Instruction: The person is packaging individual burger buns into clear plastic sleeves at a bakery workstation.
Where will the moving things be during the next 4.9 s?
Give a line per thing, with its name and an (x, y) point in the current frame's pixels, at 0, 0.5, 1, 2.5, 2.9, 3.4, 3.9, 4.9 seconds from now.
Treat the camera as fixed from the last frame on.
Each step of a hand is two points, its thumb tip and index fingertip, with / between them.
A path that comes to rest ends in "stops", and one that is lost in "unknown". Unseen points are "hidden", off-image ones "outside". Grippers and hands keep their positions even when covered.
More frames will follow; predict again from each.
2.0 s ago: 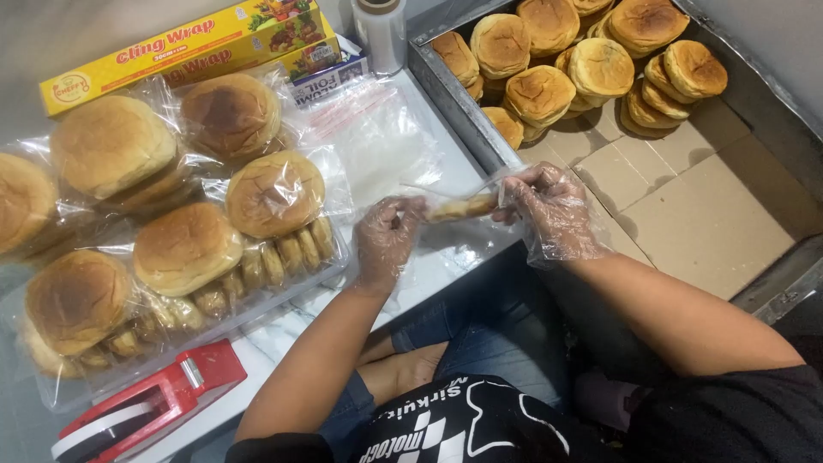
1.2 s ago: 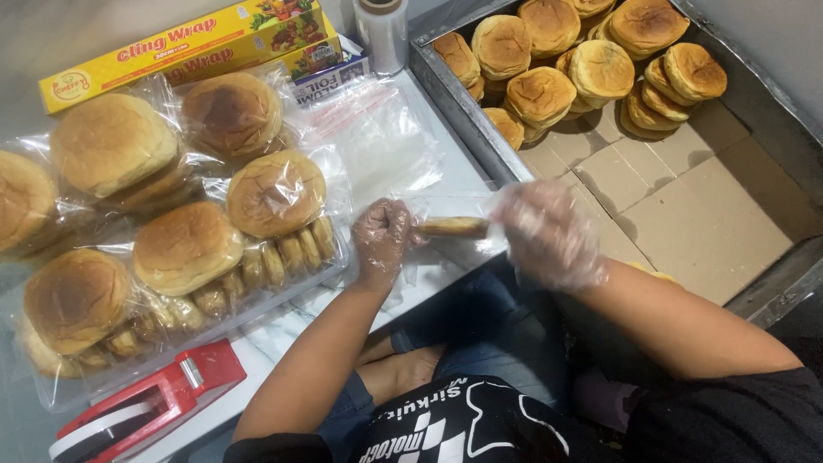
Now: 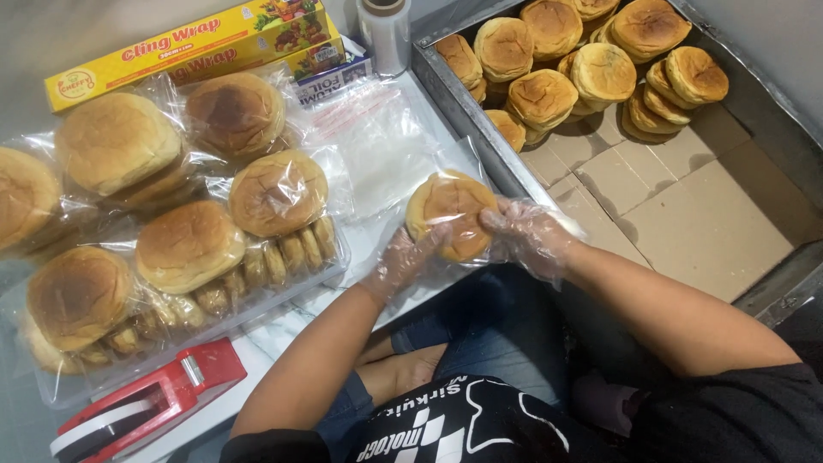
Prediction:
burger bun in clear sleeve: (453, 216) (459, 232) (453, 220) (61, 292) (72, 281) stops
left hand: (460, 226)/(437, 174) (457, 246)/(465, 203) (451, 220)/(432, 181) (69, 334)/outside (70, 347)/outside (443, 211)/(451, 182) (408, 191)/(406, 170) (412, 189)/(400, 167)
right hand: (470, 210)/(460, 205) (483, 193)/(491, 183) (527, 165)/(511, 170) (506, 180)/(511, 182) (506, 182)/(512, 181) (505, 182)/(509, 176) (502, 182)/(504, 182) (504, 183)/(504, 180)

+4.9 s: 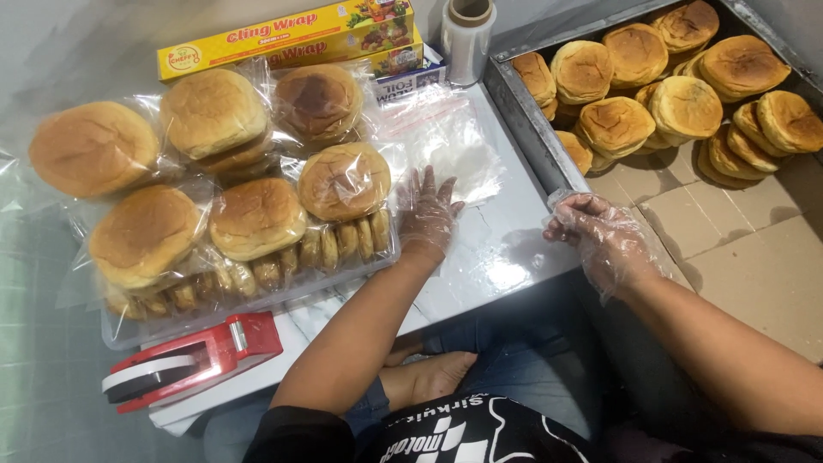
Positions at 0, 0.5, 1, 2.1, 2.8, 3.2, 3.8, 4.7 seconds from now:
clear plastic sleeve: hidden hidden (440, 155) (441, 165) (502, 236) (511, 232) (515, 271) (517, 271)
left hand: (459, 202)/(450, 179) (455, 207)/(451, 176) (448, 206)/(451, 175) (468, 195)/(469, 191) (538, 313)/(539, 236) (484, 212)/(464, 168) (496, 222)/(497, 221) (486, 230)/(485, 235)
right hand: (558, 209)/(558, 206) (556, 208)/(558, 206) (556, 210)/(557, 208) (553, 211)/(549, 209) (547, 230)/(549, 191) (543, 238)/(544, 206) (548, 240)/(551, 220) (566, 225)/(563, 233)

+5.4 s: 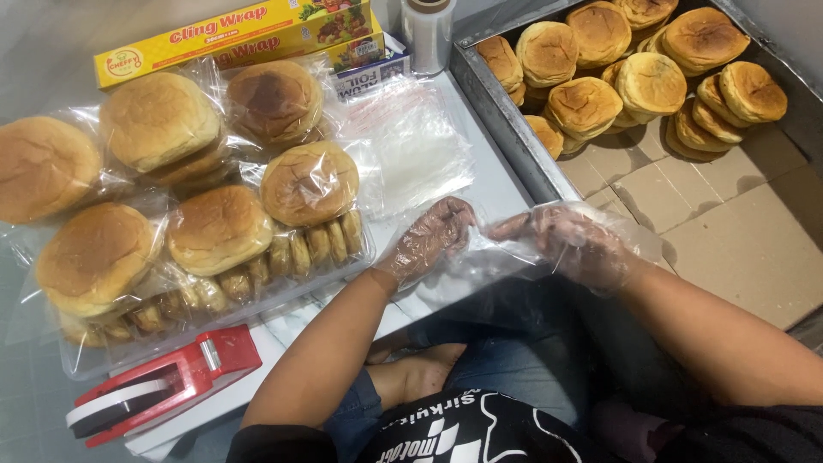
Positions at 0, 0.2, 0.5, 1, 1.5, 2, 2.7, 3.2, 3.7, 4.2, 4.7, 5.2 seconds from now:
clear plastic sleeve: (495, 268) (491, 270) (490, 286) (490, 290) (511, 245) (507, 242) (497, 238) (482, 219) (506, 229) (486, 229) stops
left hand: (467, 212)/(475, 216) (465, 211)/(478, 220) (467, 208)/(481, 215) (468, 243)/(460, 221) (445, 188)/(468, 182) (487, 267)/(491, 201) (459, 196)/(484, 190) (459, 198)/(430, 152) (504, 225)/(519, 195) (436, 201)/(449, 172) stops
right hand: (558, 201)/(516, 198) (571, 205)/(521, 208) (512, 269)/(494, 247) (514, 281)/(499, 267) (514, 214)/(517, 220) (535, 203)/(543, 211) (531, 206)/(537, 210) (515, 224)/(486, 196) (500, 248)/(488, 219) (524, 271)/(506, 238) (689, 195)/(696, 191) (633, 278)/(641, 273)

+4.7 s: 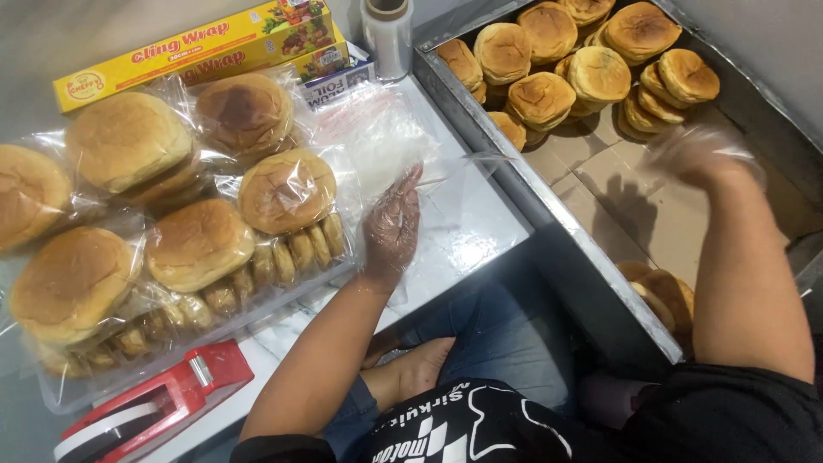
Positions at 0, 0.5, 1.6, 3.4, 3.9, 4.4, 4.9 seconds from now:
clear plastic sleeve: (460, 212) (457, 214) (450, 208) (463, 207) (462, 204) (473, 180) (475, 186)
golden burger bun: hidden hidden (604, 194) (466, 199) (463, 198) (474, 187) (478, 192)
left hand: (413, 196)/(417, 168) (410, 197)/(419, 172) (411, 194)/(414, 168) (499, 264)/(514, 235) (503, 298)/(517, 276) (409, 188)/(393, 159) (425, 199)/(428, 174)
right hand: (641, 171)/(648, 168) (601, 253)/(608, 248) (621, 196)/(619, 174) (503, 215)/(494, 208) (506, 233)/(498, 207) (513, 208)/(498, 179) (520, 198)/(512, 174)

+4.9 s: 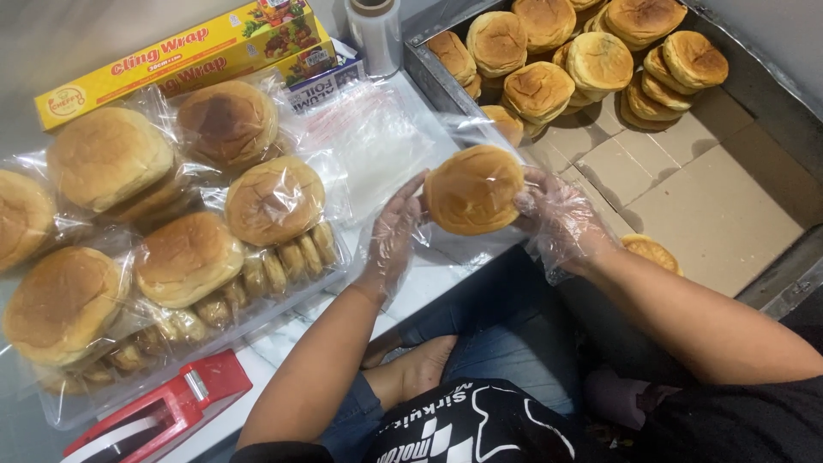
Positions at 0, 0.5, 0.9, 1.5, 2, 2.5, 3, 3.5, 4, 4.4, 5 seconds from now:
clear plastic sleeve: (472, 184) (473, 225) (457, 214) (470, 238) (458, 230) (443, 208) (434, 195) (466, 209) (462, 214) (460, 221) (452, 230)
golden burger bun: (475, 190) (468, 232) (449, 216) (469, 242) (450, 230) (432, 211) (424, 200) (465, 215) (462, 221) (460, 228) (451, 238)
left hand: (420, 199)/(423, 173) (468, 202)/(454, 196) (435, 184)/(431, 180) (445, 204)/(445, 185) (453, 216)/(449, 199) (434, 198)/(423, 183) (416, 187)/(414, 172) (423, 198)/(418, 177) (416, 188)/(431, 189) (415, 191)/(423, 195) (402, 193)/(411, 217)
right hand: (518, 195)/(510, 170) (502, 205)/(507, 181) (505, 200)/(517, 182) (480, 239)/(485, 198) (487, 231)/(486, 195) (496, 217)/(497, 187) (484, 228)/(481, 189) (501, 191)/(487, 177) (509, 189)/(496, 180) (502, 191)/(499, 184) (502, 204)/(511, 164)

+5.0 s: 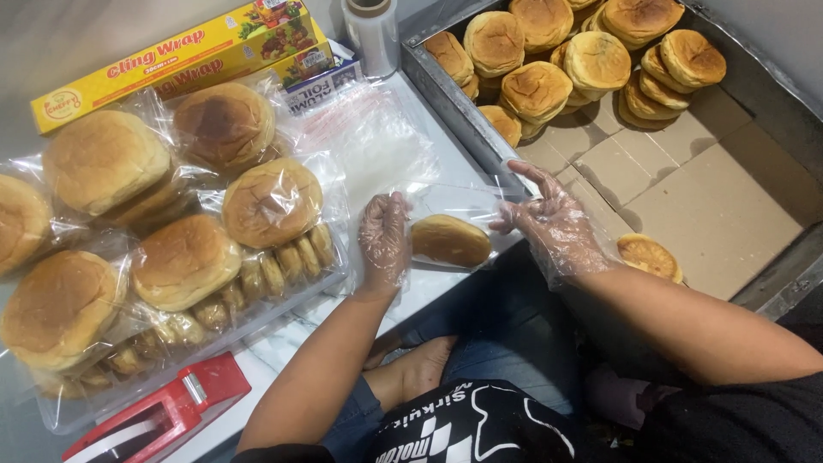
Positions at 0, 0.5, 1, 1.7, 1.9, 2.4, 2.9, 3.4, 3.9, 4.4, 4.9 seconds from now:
clear plastic sleeve: (451, 231) (452, 243) (450, 262) (447, 266) (456, 240) (460, 224) (453, 224) (460, 241) (466, 257) (462, 250) (439, 221)
golden burger bun: (450, 240) (452, 256) (452, 266) (447, 267) (456, 243) (460, 230) (453, 228) (460, 246) (466, 257) (460, 251) (436, 220)
left hand: (400, 195)/(409, 219) (401, 212)/(403, 245) (395, 221)/(394, 252) (398, 215)/(402, 250) (394, 205)/(391, 199) (466, 226)/(470, 211) (459, 219)/(457, 207) (471, 228)/(466, 217) (473, 237)/(469, 227) (469, 228)/(463, 220) (421, 191)/(428, 182)
right hand: (501, 206)/(510, 166) (505, 222)/(485, 203) (499, 257)/(476, 252) (463, 292)/(447, 251) (463, 262)/(461, 231) (454, 234)/(458, 233) (478, 223)/(490, 176) (486, 217)/(477, 226) (483, 214)/(472, 214) (550, 168)/(495, 180) (544, 169)/(492, 193)

